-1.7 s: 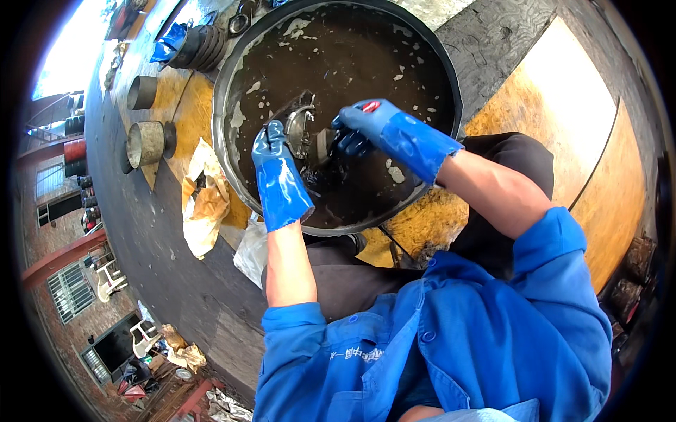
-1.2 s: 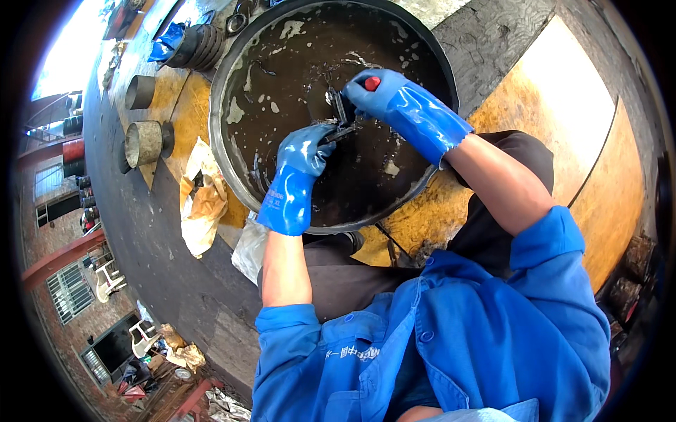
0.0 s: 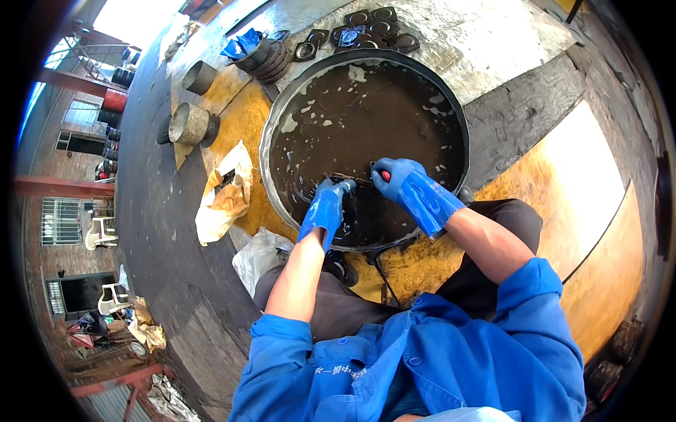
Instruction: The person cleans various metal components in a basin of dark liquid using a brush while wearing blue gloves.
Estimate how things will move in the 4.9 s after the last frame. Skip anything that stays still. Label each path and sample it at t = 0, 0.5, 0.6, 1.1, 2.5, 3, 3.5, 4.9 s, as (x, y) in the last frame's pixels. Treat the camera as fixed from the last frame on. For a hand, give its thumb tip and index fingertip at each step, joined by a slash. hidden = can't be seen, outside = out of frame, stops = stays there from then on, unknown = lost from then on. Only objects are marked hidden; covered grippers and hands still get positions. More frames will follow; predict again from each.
red-handled scrub brush: (380, 172) (370, 183) (372, 181) (362, 163) (365, 151) (382, 171) (359, 153) (366, 176)
dark square metal plate with round recess: (351, 185) (352, 192) (357, 189) (339, 168) (337, 169) (341, 184) (334, 169) (325, 153)
left hand: (350, 189)/(344, 178) (352, 197)/(358, 185) (359, 195)/(365, 185) (348, 184)/(353, 184) (323, 201)/(318, 196) (327, 197)/(327, 192) (326, 198)/(328, 190) (305, 150)/(318, 157)
right hand: (373, 173)/(377, 172) (371, 190)/(371, 184) (372, 188)/(370, 181) (362, 167)/(360, 161) (363, 151)/(361, 149) (377, 174)/(379, 174) (355, 150)/(353, 155) (369, 173)/(359, 173)

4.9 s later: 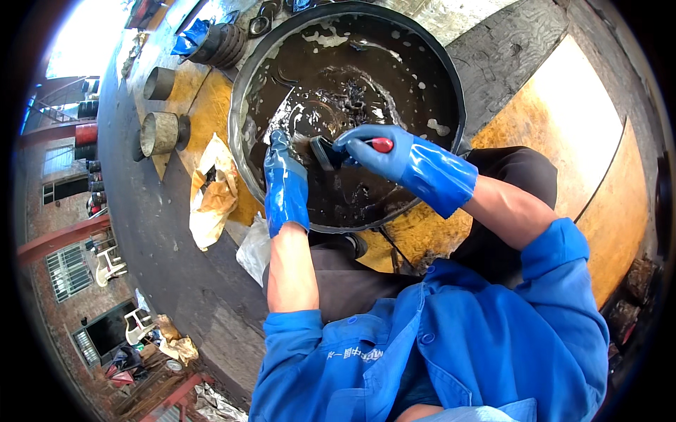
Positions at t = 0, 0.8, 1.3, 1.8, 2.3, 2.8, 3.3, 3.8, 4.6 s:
red-handled scrub brush: (349, 148) (364, 133) (367, 103) (364, 107) (369, 123) (373, 154) (369, 133) (383, 97) (391, 78)
dark square metal plate with round recess: (299, 129) (292, 132) (285, 138) (274, 132) (260, 131) (263, 103) outside hidden hidden
left hand: (275, 132)/(293, 134) (249, 132)/(264, 137) (238, 142)/(257, 135) (225, 143)/(237, 131) (214, 146)/(227, 137) (246, 143)/(241, 139) (278, 64)/(278, 61) (350, 146)/(331, 132) (372, 167)/(366, 163)
right hand: (351, 144)/(340, 145) (370, 140)/(359, 134) (369, 111)/(360, 103) (371, 120)/(361, 111) (376, 138)/(370, 132) (378, 172)/(385, 167) (374, 156)/(382, 149) (383, 107)/(387, 101) (392, 85)/(394, 81)

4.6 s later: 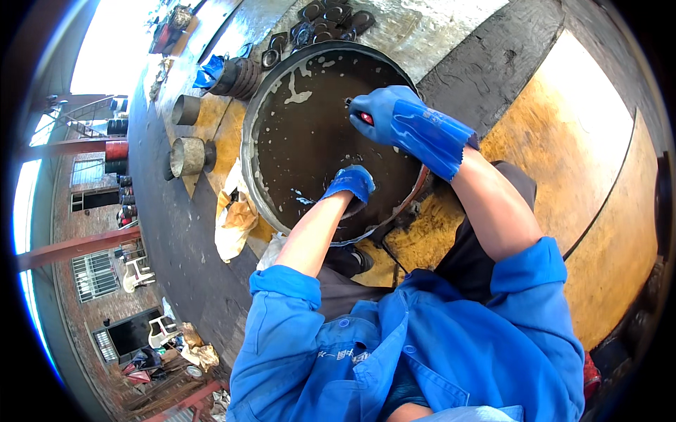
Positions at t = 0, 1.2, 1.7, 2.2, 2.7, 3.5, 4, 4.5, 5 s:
red-handled scrub brush: (358, 111) (366, 107) (377, 110) (377, 98) (387, 89) (372, 103) (375, 103) (369, 107) (367, 111)
left hand: (370, 188)/(366, 184) (346, 193)/(344, 189) (353, 179)/(350, 179) (368, 130)/(372, 136) (316, 121)/(324, 113) (294, 113)/(282, 120) (293, 120)/(289, 123) (295, 124)/(290, 129) (275, 115)/(280, 131)
right hand: (359, 117)/(363, 113) (360, 112)/(363, 108) (367, 114)/(373, 109) (369, 102)/(373, 98) (375, 95)/(378, 91) (366, 107)/(375, 106) (369, 110)/(375, 107) (362, 111)/(372, 110) (362, 115)/(370, 113)

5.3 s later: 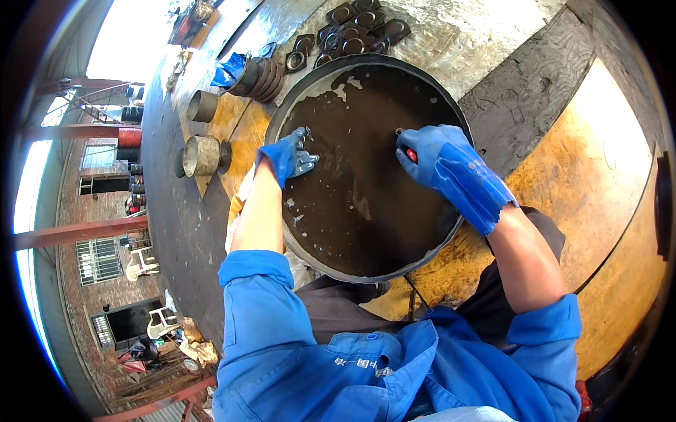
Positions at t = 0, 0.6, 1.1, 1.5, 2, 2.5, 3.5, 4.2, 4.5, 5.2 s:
red-handled scrub brush: (407, 148) (409, 143) (410, 143) (409, 143) (411, 143) (410, 143) (412, 142) (382, 178) (364, 197) (372, 186)
left hand: (305, 129)/(306, 145) (328, 193)/(321, 187) (323, 239)/(322, 236) (324, 235)/(322, 231) (327, 228)/(325, 227) (312, 238)/(312, 233) (321, 237)/(321, 234) (352, 211)/(358, 204) (361, 212)/(364, 204) (361, 205)/(358, 197)
right hand: (401, 153)/(409, 149) (404, 149)/(410, 143) (403, 149)/(408, 144) (400, 151)/(405, 145) (403, 148)/(408, 142) (403, 147)/(407, 140) (405, 147)/(410, 140) (378, 183)/(379, 176) (366, 199)/(362, 194) (371, 190)/(368, 185)

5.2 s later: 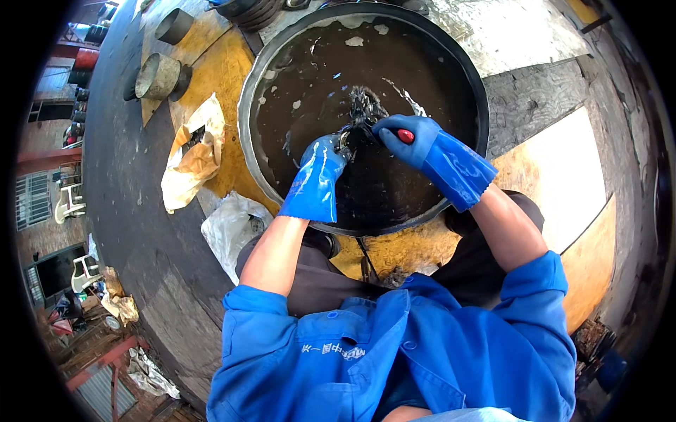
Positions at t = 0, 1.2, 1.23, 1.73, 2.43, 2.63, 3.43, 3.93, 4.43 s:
red-handled scrub brush: (382, 131) (377, 134) (380, 133) (396, 120) (375, 123) (370, 138) (388, 125) (380, 134) (372, 143)
small round perforated metal part: (344, 145) (336, 134) (336, 129) (343, 114) (376, 148) (376, 164) (335, 131) stops
left hand: (347, 152)/(345, 143) (343, 137)/(343, 128) (343, 136)/(344, 129) (340, 126)/(340, 115) (365, 138)/(372, 139) (369, 154)/(373, 154) (327, 136)/(335, 130) (332, 131)/(343, 130) (335, 137)/(343, 130)
right hand: (383, 134)/(376, 129) (383, 132)/(376, 127) (383, 133)/(377, 128) (395, 119)/(392, 112) (381, 133)/(370, 122) (377, 150)/(367, 139) (389, 122)/(382, 118) (381, 131)/(376, 128) (370, 145)/(365, 137)

